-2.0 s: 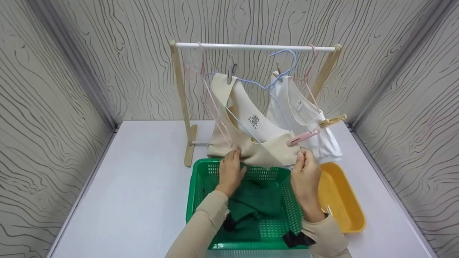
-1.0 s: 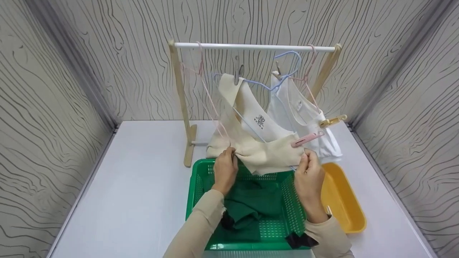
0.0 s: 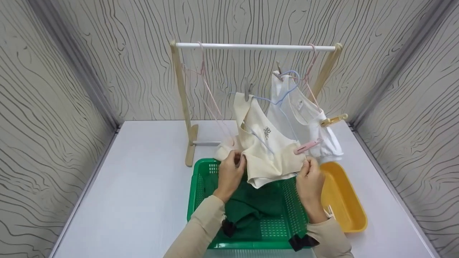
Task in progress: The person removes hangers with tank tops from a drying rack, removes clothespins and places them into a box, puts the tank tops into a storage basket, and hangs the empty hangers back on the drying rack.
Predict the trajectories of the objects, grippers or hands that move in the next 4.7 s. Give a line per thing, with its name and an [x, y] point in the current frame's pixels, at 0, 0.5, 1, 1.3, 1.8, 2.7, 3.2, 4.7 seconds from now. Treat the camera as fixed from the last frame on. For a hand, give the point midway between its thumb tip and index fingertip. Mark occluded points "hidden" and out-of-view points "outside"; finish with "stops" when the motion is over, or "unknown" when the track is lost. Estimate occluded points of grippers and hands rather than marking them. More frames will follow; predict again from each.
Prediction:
beige tank top: [263, 147] [261, 153] [260, 154] [259, 154] [258, 155] [259, 156] [259, 155] [262, 171]
blue wire hanger: [273, 113] [272, 116] [273, 117] [272, 117] [271, 117] [271, 118] [272, 118] [267, 129]
gray clothespin: [247, 91] [247, 96] [247, 96] [245, 96] [244, 97] [245, 98] [246, 96] [238, 113]
left hand: [249, 161] [252, 177] [237, 167] [233, 163] [232, 160] [230, 156] [232, 151] [256, 170]

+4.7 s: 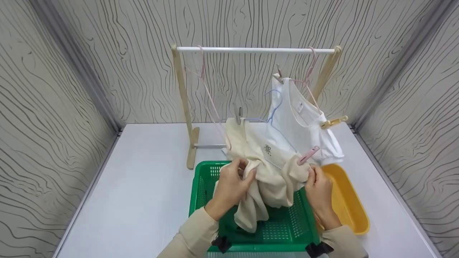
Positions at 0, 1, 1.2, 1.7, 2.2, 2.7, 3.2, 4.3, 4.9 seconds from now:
beige tank top: [263, 173] [259, 184] [260, 185] [259, 190] [256, 194] [254, 197] stops
blue wire hanger: [268, 131] [265, 137] [266, 138] [261, 145] [255, 155] [251, 161] [246, 164] [254, 163] [254, 167]
pink clothespin: [308, 156] [308, 160] [309, 161] [308, 164] [305, 171] [304, 174] [299, 175] [303, 172] [307, 175]
gray clothespin: [239, 115] [234, 123] [234, 125] [229, 133] [218, 146] [213, 155] [204, 159] [205, 161] [208, 165]
right hand: [314, 175] [314, 177] [315, 179] [315, 182] [315, 188] [314, 190] [309, 191] [311, 184] [315, 181]

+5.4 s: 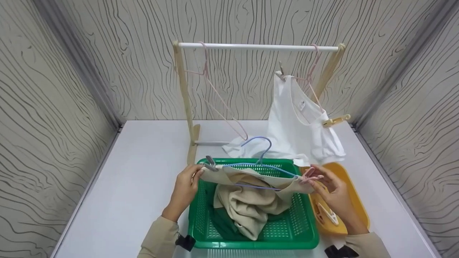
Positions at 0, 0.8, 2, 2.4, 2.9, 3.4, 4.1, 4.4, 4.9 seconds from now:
pink clothespin: [308, 176] [309, 181] [316, 181] [324, 182] [338, 187] [344, 198] [340, 208] [340, 212] hidden
right hand: [316, 181] [314, 189] [325, 188] [330, 189] [339, 192] [347, 204] [346, 218] [347, 221] [348, 222]

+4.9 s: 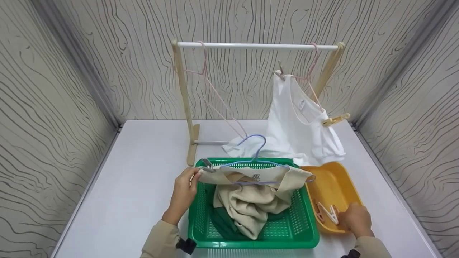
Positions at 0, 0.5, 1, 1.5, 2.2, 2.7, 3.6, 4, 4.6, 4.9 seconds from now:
beige tank top: [252, 196] [252, 196] [252, 195] [252, 195] [252, 195] [250, 196] [256, 196] [261, 192] stops
right hand: [348, 221] [343, 207] [334, 196] [323, 190] [287, 192] [257, 196] [226, 189] [219, 179] [213, 171] [212, 173]

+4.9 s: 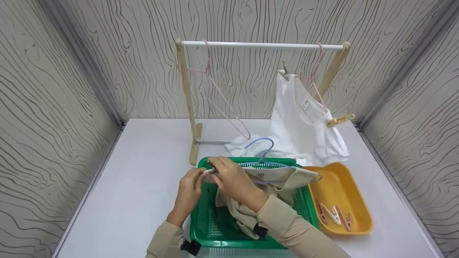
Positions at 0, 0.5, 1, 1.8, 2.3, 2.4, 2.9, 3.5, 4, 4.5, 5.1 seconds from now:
beige tank top: [267, 192] [267, 192] [267, 192] [265, 193] [265, 192] [265, 192] [251, 198] [251, 196] [253, 195] stops
gray clothespin: [213, 169] [213, 170] hidden hidden [217, 174] [218, 174] [234, 176] [258, 175] [274, 177] [288, 182] [306, 183]
right hand: [214, 172] [214, 173] [214, 175] [212, 178] [218, 179] [220, 180] [235, 182] [260, 182] [276, 184] [291, 188] [310, 189]

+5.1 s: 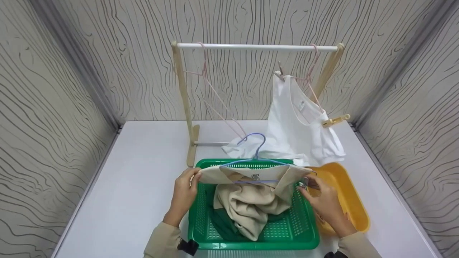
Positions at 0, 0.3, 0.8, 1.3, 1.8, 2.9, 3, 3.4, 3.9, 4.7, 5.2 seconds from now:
gray clothespin: [303, 183] [316, 183] [326, 187] [322, 192] [319, 195] [318, 200] [318, 200] [318, 200] [318, 200] hidden hidden
right hand: [308, 189] [319, 189] [327, 192] [328, 197] [328, 198] [330, 201] [331, 201] [331, 198] [328, 188] [314, 180] [305, 179]

